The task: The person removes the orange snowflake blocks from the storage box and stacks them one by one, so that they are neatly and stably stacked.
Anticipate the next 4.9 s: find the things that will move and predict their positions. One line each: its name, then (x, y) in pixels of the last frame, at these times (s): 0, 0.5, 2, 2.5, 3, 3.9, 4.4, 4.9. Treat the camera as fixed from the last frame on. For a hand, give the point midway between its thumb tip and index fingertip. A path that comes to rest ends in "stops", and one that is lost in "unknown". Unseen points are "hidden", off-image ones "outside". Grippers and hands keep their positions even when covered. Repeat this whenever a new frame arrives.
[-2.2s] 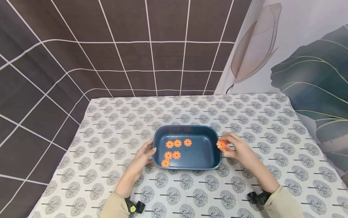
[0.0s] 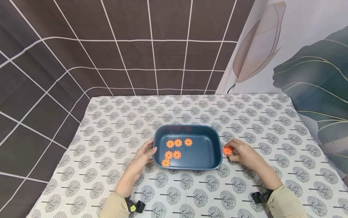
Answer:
right hand: (229, 154) (229, 153) (210, 135) (196, 138) (187, 143) stops

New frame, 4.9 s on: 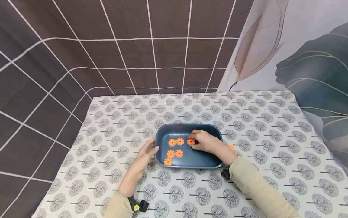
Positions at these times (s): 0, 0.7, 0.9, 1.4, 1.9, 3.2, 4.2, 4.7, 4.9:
orange snowflake block: (191, 142) (195, 140) (202, 141) (220, 143) (229, 146) stops
right hand: (191, 143) (195, 141) (203, 142) (222, 145) (231, 149) (230, 149) (231, 137) (222, 131) (214, 133)

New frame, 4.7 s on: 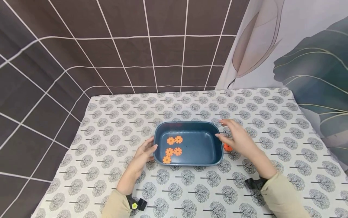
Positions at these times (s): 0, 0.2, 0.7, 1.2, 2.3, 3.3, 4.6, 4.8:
right hand: (220, 129) (212, 131) (198, 132) (187, 137) (176, 154) (178, 156) (181, 156) (180, 154)

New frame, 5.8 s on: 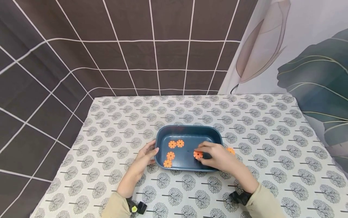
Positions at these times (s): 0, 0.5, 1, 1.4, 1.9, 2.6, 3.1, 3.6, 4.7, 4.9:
orange snowflake block: (198, 155) (206, 154) (217, 151) (225, 149) (231, 150) stops
right hand: (199, 156) (207, 155) (218, 152) (226, 152) (233, 152) (232, 153) (232, 153) (232, 153) (232, 148) (232, 145)

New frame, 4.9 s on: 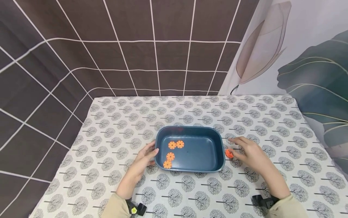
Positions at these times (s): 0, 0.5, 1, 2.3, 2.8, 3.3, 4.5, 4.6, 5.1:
right hand: (232, 146) (224, 141) (209, 139) (181, 147) (176, 145) (176, 146) (178, 149) stops

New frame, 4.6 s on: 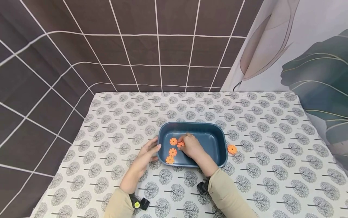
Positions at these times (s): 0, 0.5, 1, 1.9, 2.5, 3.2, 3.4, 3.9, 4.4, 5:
orange snowflake block: (181, 145) (181, 145) (180, 145) (191, 139) (206, 139) (220, 139) (223, 140) (235, 142) (234, 146) (232, 148)
right hand: (180, 146) (181, 147) (179, 147) (191, 140) (207, 139) (221, 140) (225, 141) (237, 144) (236, 148) (234, 149)

